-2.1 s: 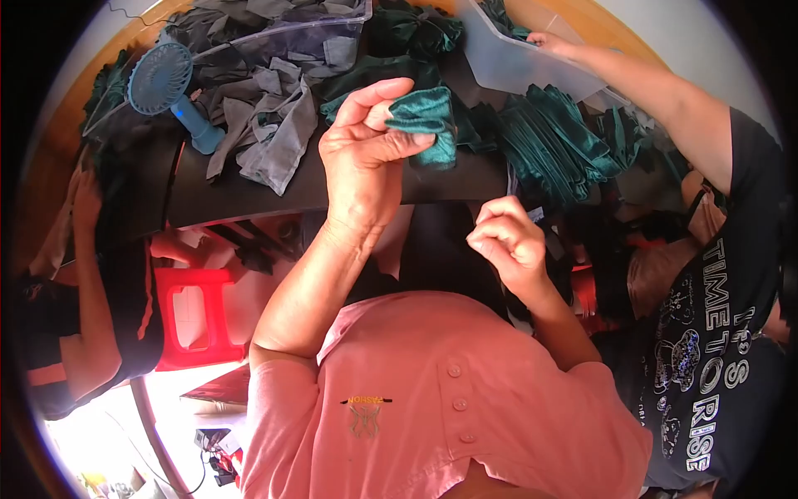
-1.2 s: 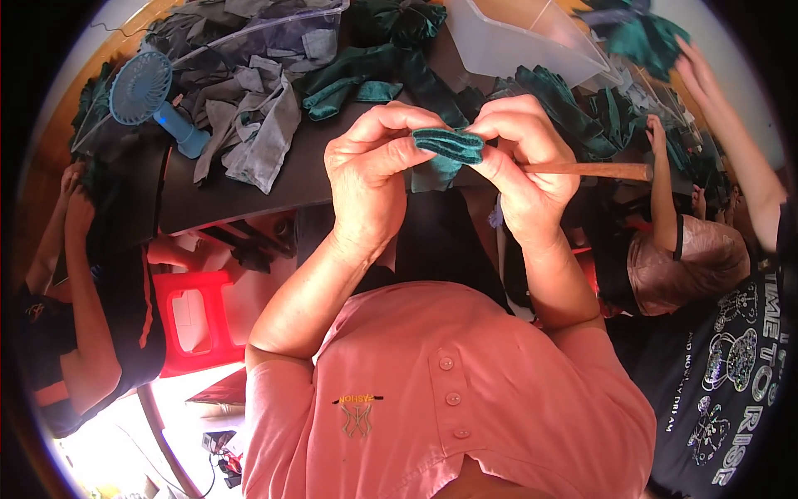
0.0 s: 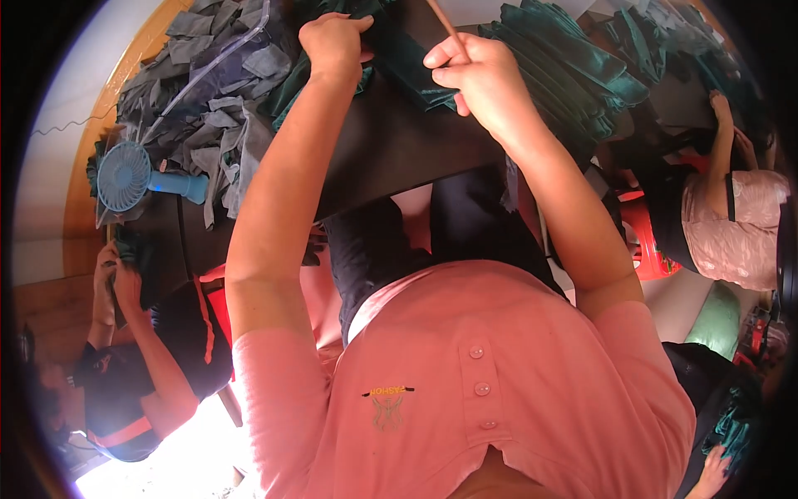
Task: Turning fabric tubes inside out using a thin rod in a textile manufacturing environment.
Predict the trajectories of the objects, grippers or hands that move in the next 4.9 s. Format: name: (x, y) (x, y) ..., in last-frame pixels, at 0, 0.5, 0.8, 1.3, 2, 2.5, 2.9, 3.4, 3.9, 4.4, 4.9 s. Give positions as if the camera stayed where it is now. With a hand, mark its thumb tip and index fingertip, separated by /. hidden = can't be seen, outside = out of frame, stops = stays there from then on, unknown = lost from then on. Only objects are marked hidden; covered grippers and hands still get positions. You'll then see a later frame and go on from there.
thin wooden rod: (449, 27) (393, 50) (660, 128) (544, 107) (573, 135) (600, 165) (571, 186) (655, 178) (649, 172) (543, 88) (542, 86)
green velvet fabric tube: hidden hidden hidden (497, 95) (507, 117) (525, 146) (505, 147) (499, 161) (481, 168) (416, 167) (418, 171)
left hand: (371, 16)/(356, 15) (375, 38)/(363, 18) (423, 60)/(426, 46) (514, 140)/(509, 120) (508, 106)/(501, 117) (509, 111)/(519, 109) (505, 110)/(498, 88) (508, 143)/(496, 118) (487, 166)/(476, 146) (407, 169)/(378, 158) (416, 168)/(390, 140)
right hand: (438, 71)/(436, 69) (422, 84)/(431, 82) (611, 129)/(611, 129) (556, 145)/(557, 134) (537, 160)/(545, 151) (535, 190)/(540, 183) (512, 218)/(518, 213) (543, 176)/(566, 142) (502, 171)/(517, 148) (436, 143)/(449, 125) (448, 129)/(433, 110)

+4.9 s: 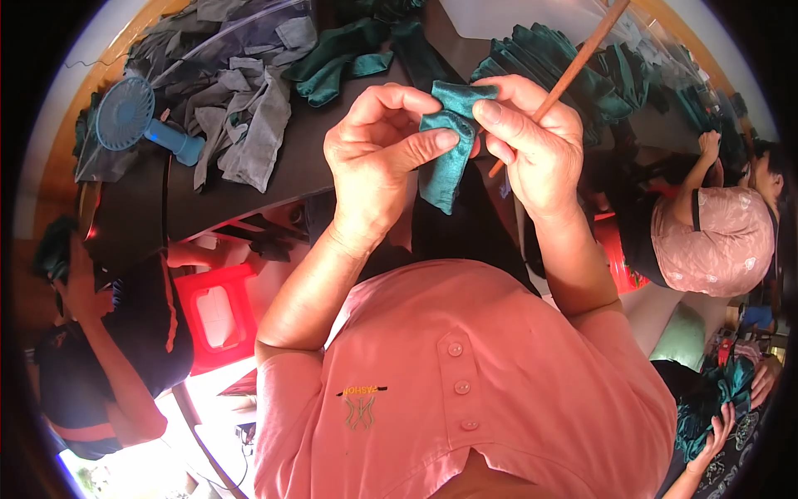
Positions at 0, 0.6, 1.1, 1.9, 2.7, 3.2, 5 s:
thin wooden rod: (561, 85) (561, 105) (535, 141) hidden hidden hidden (499, 125)
green velvet fabric tube: (449, 140) (467, 160) (481, 151) (445, 89) (436, 53) (416, 42) (416, 42)
left hand: (447, 137)/(432, 106) (461, 134)/(444, 118) (461, 100)/(507, 133) (458, 121)/(451, 120) (466, 100)/(443, 63) (435, 94)/(431, 73) (504, 102)/(514, 123)
right hand: (482, 106)/(469, 91) (486, 134)/(474, 115) (504, 58)/(504, 68) (439, 22)/(446, 19) (417, 18)/(420, 18) (443, 10)/(455, 5) (535, 155)/(545, 144)

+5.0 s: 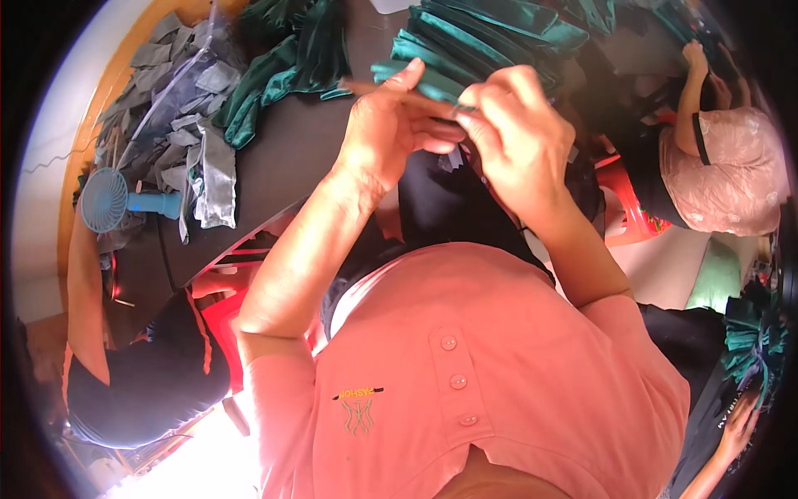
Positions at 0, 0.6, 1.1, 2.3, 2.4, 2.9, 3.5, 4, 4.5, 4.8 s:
thin wooden rod: (418, 102) (439, 157) (550, 98) (339, 156) (311, 147) (553, 61) (575, 73) (513, 56) (523, 66) (532, 70)
green velvet fabric tube: (430, 85) (366, 105) (346, 115) (392, 161) (399, 154) (402, 158) (401, 150) (415, 198) (424, 166) (445, 140)
left hand: (423, 73)/(446, 92) (354, 70)/(356, 40) (360, 96)/(342, 48) (414, 166)/(396, 70) (417, 165)/(401, 79) (413, 167)/(381, 137) (396, 145)/(374, 121) (411, 131)/(422, 94) (422, 135)/(459, 111) (400, 116)/(467, 120)
right hand: (473, 121)/(476, 106) (444, 154)/(437, 141) (455, 104)/(460, 88) (431, 182)/(405, 162) (435, 171)/(417, 155) (441, 143)/(435, 123) (438, 154)/(430, 92) (447, 135)/(422, 105) (472, 57)/(471, 51) (481, 41)/(479, 39)

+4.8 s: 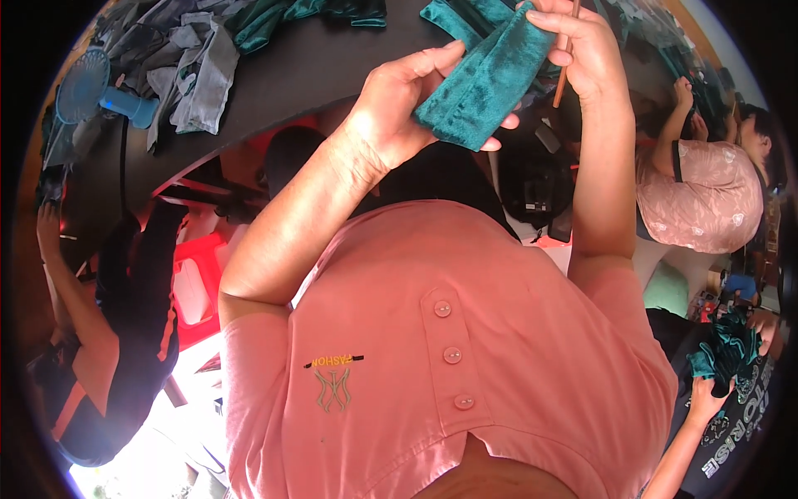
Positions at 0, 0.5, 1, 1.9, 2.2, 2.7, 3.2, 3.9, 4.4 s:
thin wooden rod: (567, 50) (554, 39) (542, 22) outside hidden hidden hidden (545, 81) (534, 80)
green velvet fabric tube: (486, 77) (503, 76) (496, 61) (431, 38) outside outside outside stops
green velvet fabric tube: hidden hidden hidden hidden hidden hidden (474, 52) (460, 61) (460, 60)
left hand: (451, 45)/(503, 71) (455, 79)/(499, 61) (487, 63)/(508, 36) (381, 54)/(387, 43) (359, 31)/(349, 25) (326, 5)/(326, 3) (375, 7)/outside (444, 65)/(463, 58) (435, 50)/(427, 58)
right hand: (532, 15)/(531, 13) (521, 26)/(514, 15) (507, 33)/(502, 26) outside outside outside outside (519, 103)/(507, 105) (491, 87)/(494, 73)

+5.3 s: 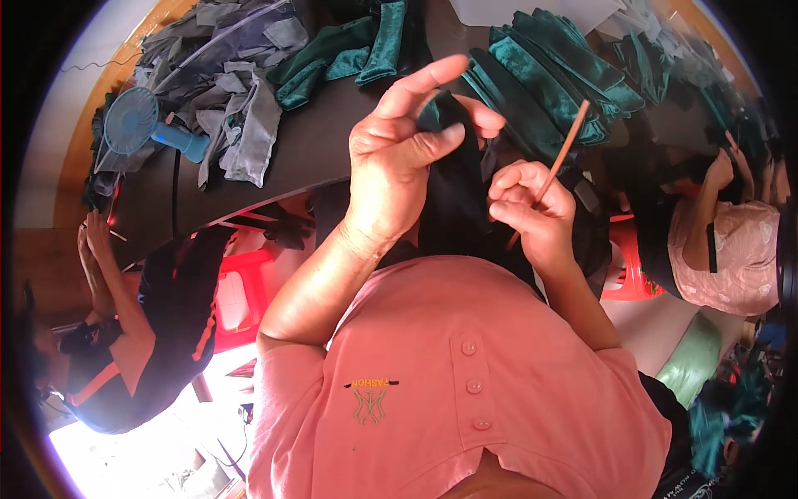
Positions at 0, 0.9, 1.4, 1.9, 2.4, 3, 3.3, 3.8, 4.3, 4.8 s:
thin wooden rod: (552, 171) (546, 98) (561, 106) (588, 111) (583, 143) (569, 118) (558, 107) (564, 93) (569, 78) (573, 64)
green velvet fabric tube: (459, 143) (470, 168) (475, 172) (494, 216) (512, 197) (523, 202) (512, 173) (449, 91) (391, 47) (387, 41)
left hand: (462, 136)/(460, 66) (466, 169)/(465, 145) (463, 170)/(469, 149) (496, 200)/(509, 171) (491, 196)/(504, 154) (494, 195)/(519, 180) (483, 186)/(500, 163) (400, 132)/(406, 112) (377, 68)/(380, 62) (472, 53)/(462, 48)
right hand: (499, 205)/(505, 182) (496, 168)/(509, 157) (493, 186)/(514, 174) (535, 123)/(539, 118) (533, 133)/(532, 115) (526, 132)/(526, 121) (522, 120)/(519, 111) (481, 19)/(473, 17) outside/(385, 1) (541, 85)/(545, 90)

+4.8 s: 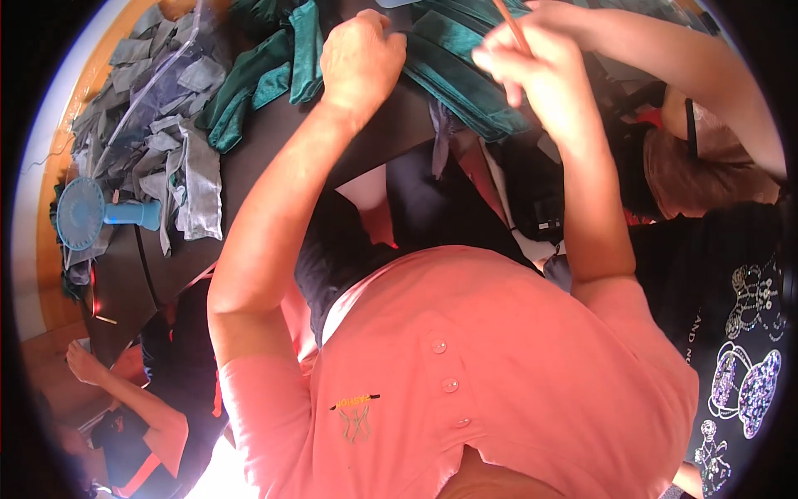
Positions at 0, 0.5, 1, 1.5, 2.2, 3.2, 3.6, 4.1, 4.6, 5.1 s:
thin wooden rod: (514, 27) (511, 62) (525, 7) (572, 21) outside (520, 8) (534, 92) (563, 103) (585, 123) (599, 91)
green velvet fabric tube: (455, 72) (456, 59) (466, 52) (474, 84) (480, 71) (318, 35) stops
green velvet fabric tube: hidden hidden hidden hidden hidden (453, 86) (460, 98) (469, 85) (482, 89) (459, 146)
left hand: (400, 39)/(389, 35) (411, 28)/(400, 19) (444, 48)/(435, 35) (475, 79)/(472, 67) (476, 110)/(470, 118) (385, 66)/(381, 57) (403, 64)/(393, 47) (415, 57)/(402, 48) (420, 61)/(408, 29) (398, 154)/(390, 94)
right hand: (482, 58)/(487, 62) (500, 105)/(507, 94) (467, 48)/(473, 23) (488, 16)/(492, 1) (483, 7)/(509, 17) (483, 30)/(496, 35) (509, 134)/(517, 125) (520, 128)/(529, 127) (528, 130)/(540, 116) (507, 132)/(517, 86)

